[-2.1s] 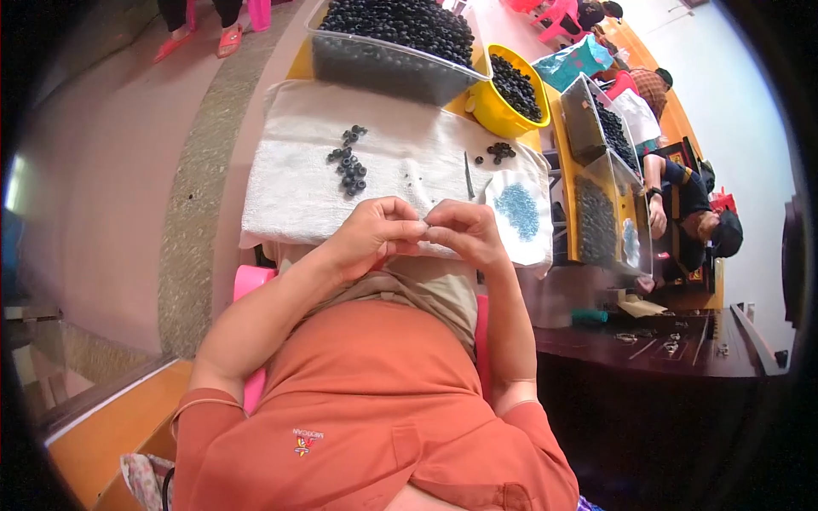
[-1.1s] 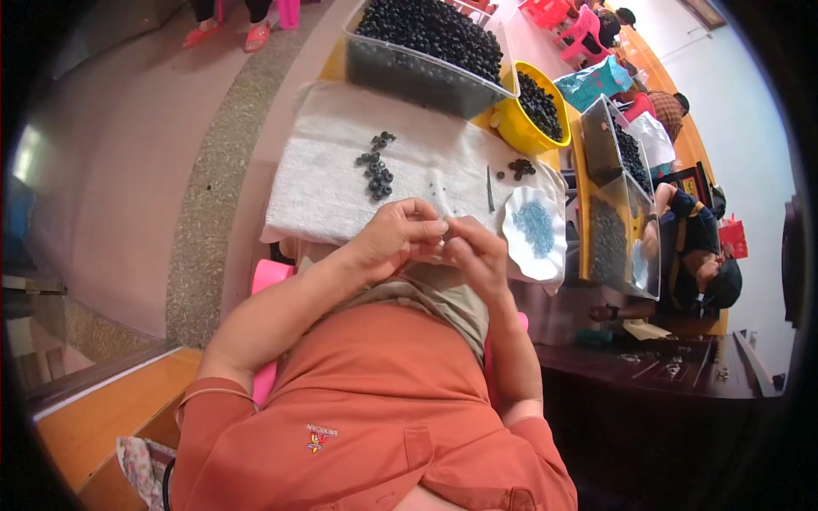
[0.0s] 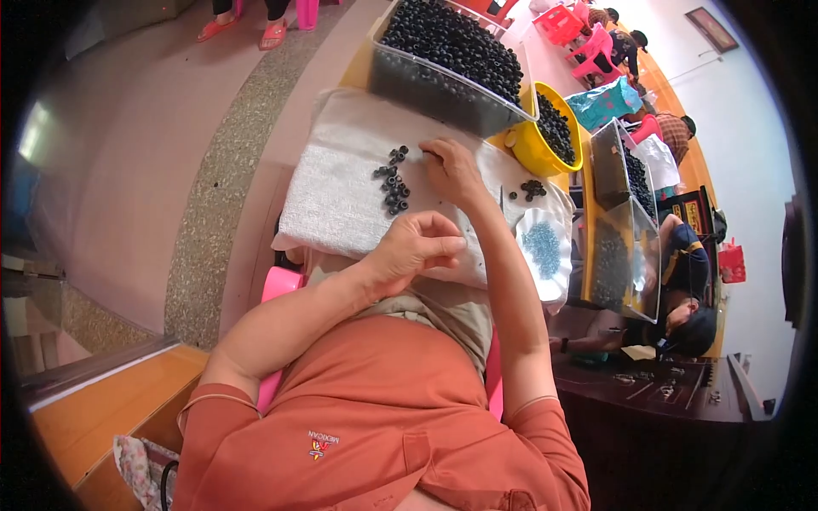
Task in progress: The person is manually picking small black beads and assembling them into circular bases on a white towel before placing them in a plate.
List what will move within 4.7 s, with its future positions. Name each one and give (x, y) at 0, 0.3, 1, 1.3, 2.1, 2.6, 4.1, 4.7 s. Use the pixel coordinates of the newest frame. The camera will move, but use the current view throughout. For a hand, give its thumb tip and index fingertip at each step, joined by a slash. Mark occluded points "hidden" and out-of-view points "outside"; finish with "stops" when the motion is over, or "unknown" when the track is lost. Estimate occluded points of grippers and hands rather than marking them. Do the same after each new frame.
small black bead: (426, 153) (442, 190) (463, 208) (458, 209) (462, 210) (453, 222) (454, 227) (457, 246)
left hand: (458, 242)/(455, 235) (452, 235)/(449, 229) (448, 233)/(444, 228) (447, 233)/(444, 229) (448, 231)/(443, 228) (445, 226)/(443, 223) (447, 231)/(446, 225) (452, 250)/(450, 243)
right hand: (428, 156)/(421, 147) (449, 182)/(442, 174) (473, 203)/(466, 194) (465, 211)/(463, 203) (469, 209)/(465, 201) (460, 222)/(454, 215) (460, 229)/(453, 221) (464, 250)/(462, 242)

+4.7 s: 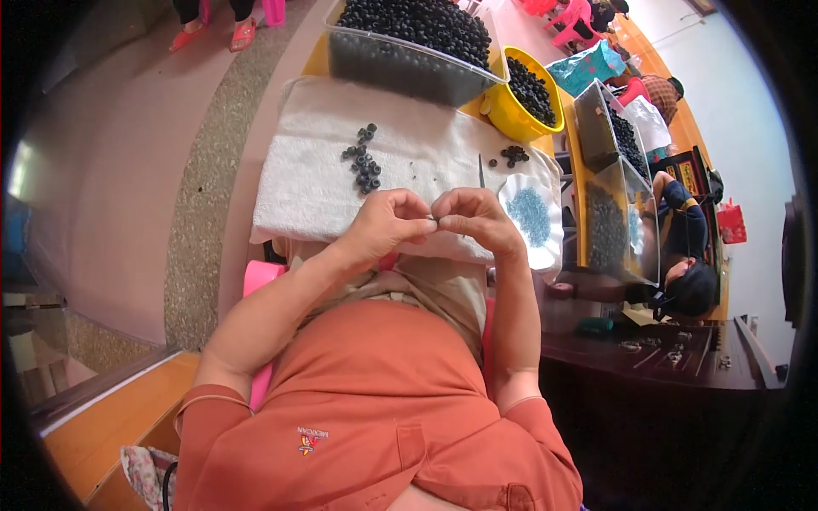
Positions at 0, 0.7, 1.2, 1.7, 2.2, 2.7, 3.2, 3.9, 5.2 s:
small black bead: (436, 220) (432, 223) (430, 211) (422, 203) (422, 208) (443, 208) (539, 119) hidden hidden
black circular base: hidden hidden hidden hidden hidden hidden hidden (375, 184) (418, 206)
left hand: (431, 225)/(429, 217) (430, 230)/(422, 221) (427, 220)/(419, 211) (419, 207)/(412, 199) (417, 209)/(412, 201) (424, 203)/(415, 202) (428, 208)/(420, 206) (454, 256)/(446, 255) (419, 206)/(413, 200)
right hand: (444, 223)/(441, 216) (440, 226)/(434, 224) (437, 217)/(431, 212) (423, 219)/(423, 194) (421, 219)/(431, 180) (446, 218)/(443, 203) (535, 125)/(541, 111) (385, 197)/(381, 179) (423, 215)/(425, 194)

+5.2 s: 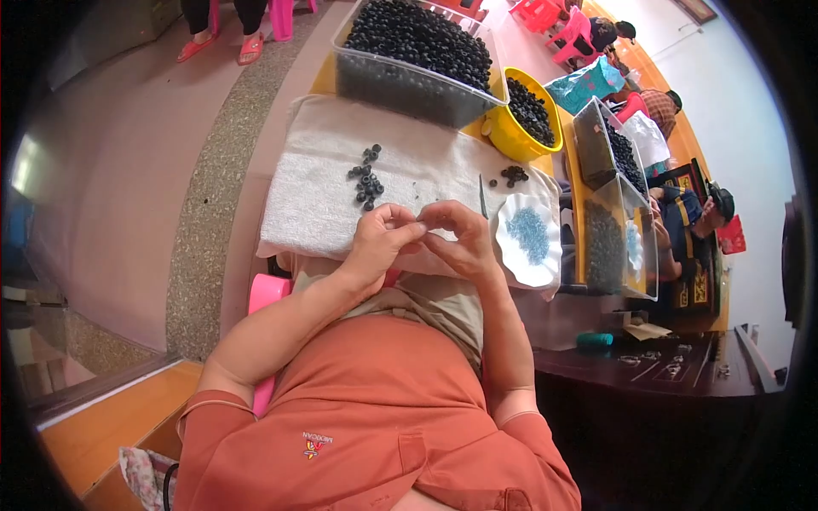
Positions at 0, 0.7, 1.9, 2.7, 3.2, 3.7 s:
black circular base: (421, 225) (422, 225) (421, 226) (423, 234) (423, 236) (425, 244)
left hand: (422, 225)/(415, 219) (419, 223)/(416, 218) (412, 225)/(410, 219) (416, 230)/(413, 225) (418, 236)/(415, 232) (420, 248)/(416, 239)
right hand: (425, 233)/(427, 214) (424, 241)/(424, 218) (419, 238)/(422, 218) (514, 240)/(513, 232) (511, 241)/(508, 239) (515, 242)/(515, 240)

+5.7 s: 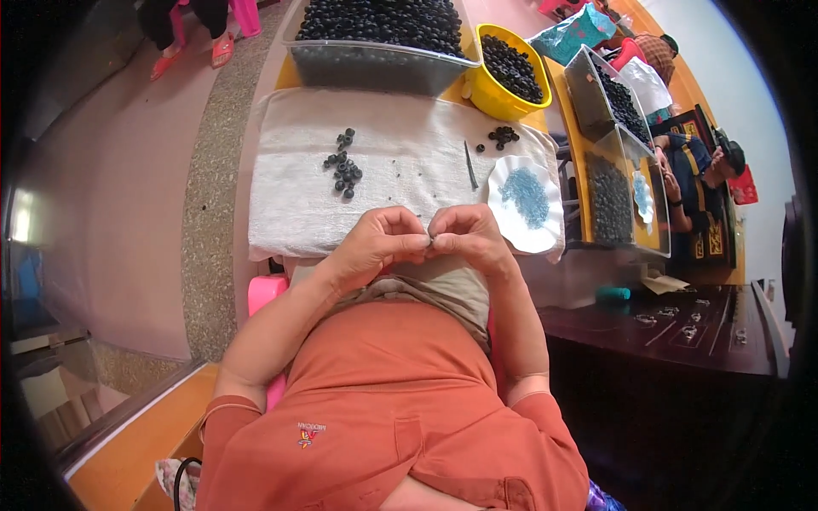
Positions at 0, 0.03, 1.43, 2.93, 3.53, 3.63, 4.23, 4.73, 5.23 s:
black circular base: (429, 240) (430, 241) (432, 259) (424, 230) (426, 231) (428, 232) (427, 225) stops
left hand: (422, 238)/(420, 232) (423, 240)/(420, 234) (427, 264)/(426, 259) (418, 224)/(416, 224) (417, 227)/(416, 220) (419, 229)/(418, 223) (418, 221)/(418, 219) stops
right hand: (435, 240)/(434, 235) (435, 240)/(434, 235) (436, 267)/(441, 258) (420, 242)/(421, 226) (421, 238)/(423, 222) (422, 242)/(425, 224) (420, 234)/(426, 219) stops

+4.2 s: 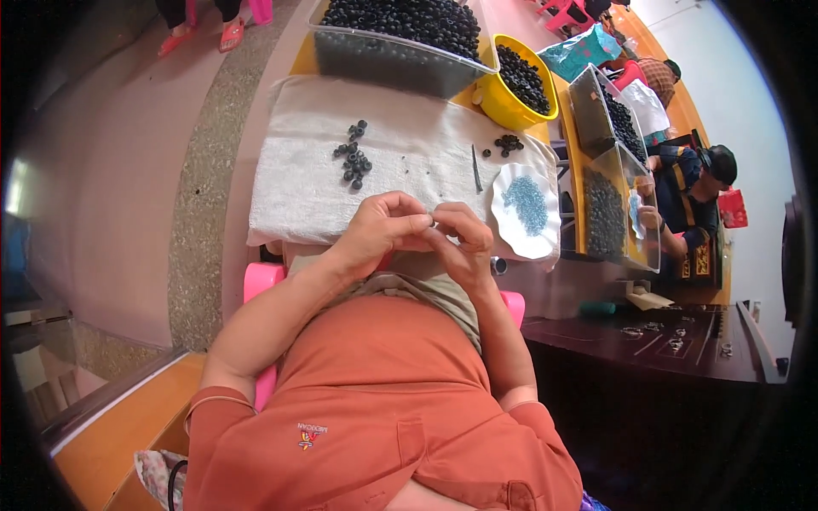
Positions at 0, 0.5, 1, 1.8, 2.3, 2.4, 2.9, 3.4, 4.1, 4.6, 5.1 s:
black circular base: (433, 222) (431, 220) (430, 223) (429, 217) (425, 199) (429, 204) (436, 210) (436, 209) (431, 205) (425, 202) (423, 204)
small black bead: hidden hidden hidden hidden (367, 161) (360, 162) (371, 164) (369, 163) (407, 157) (430, 177) (438, 196)
left hand: (425, 218)/(425, 216) (423, 217)/(424, 214) (424, 219)/(423, 215) (423, 211)/(422, 207) (423, 205)/(419, 196) (425, 210)/(423, 203) (434, 217)/(431, 212) (433, 214)/(430, 209) (429, 211)/(426, 207) stops
right hand: (425, 231)/(432, 216) (423, 232)/(430, 217) (422, 234)/(429, 219) (434, 221)/(431, 206) (377, 168)/(368, 155) (371, 167)/(363, 155) (380, 172)/(376, 162) (373, 166)/(371, 158) (412, 163)/(409, 151) (435, 175)/(429, 169) (450, 189)/(442, 187)

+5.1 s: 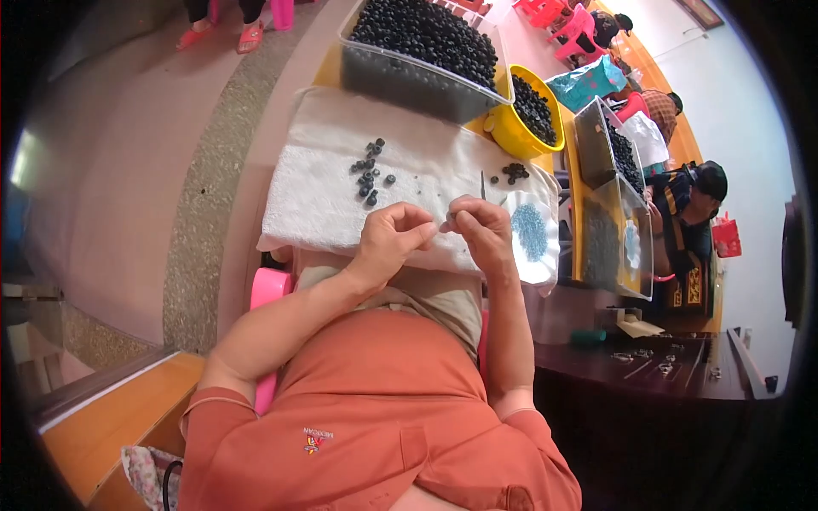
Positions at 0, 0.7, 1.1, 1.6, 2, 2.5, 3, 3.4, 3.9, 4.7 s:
black circular base: (435, 225) (446, 248) (444, 248) (438, 234) (435, 233) (430, 233) (436, 236) (436, 232) (441, 238) (445, 236)
small black bead: (449, 218) (448, 247) (447, 247) (439, 232) (437, 233) (431, 233) (439, 236) (438, 232) (442, 238) (446, 236)
left hand: (433, 227)/(432, 223) (445, 249)/(441, 242) (445, 253)/(438, 241) (432, 234)/(425, 227) (433, 235)/(425, 226) (429, 231)/(421, 225) (435, 236)/(427, 229) (431, 233)/(425, 229) (431, 230)/(430, 232) (433, 228)/(432, 230)
right hand: (460, 212)/(453, 210) (455, 247)/(450, 244) (454, 243)/(445, 250) (441, 242)/(437, 227) (430, 244)/(439, 222) (426, 244)/(434, 222) (433, 242)/(450, 216) (432, 242)/(447, 214) (435, 242)/(458, 210) (440, 239)/(466, 212)

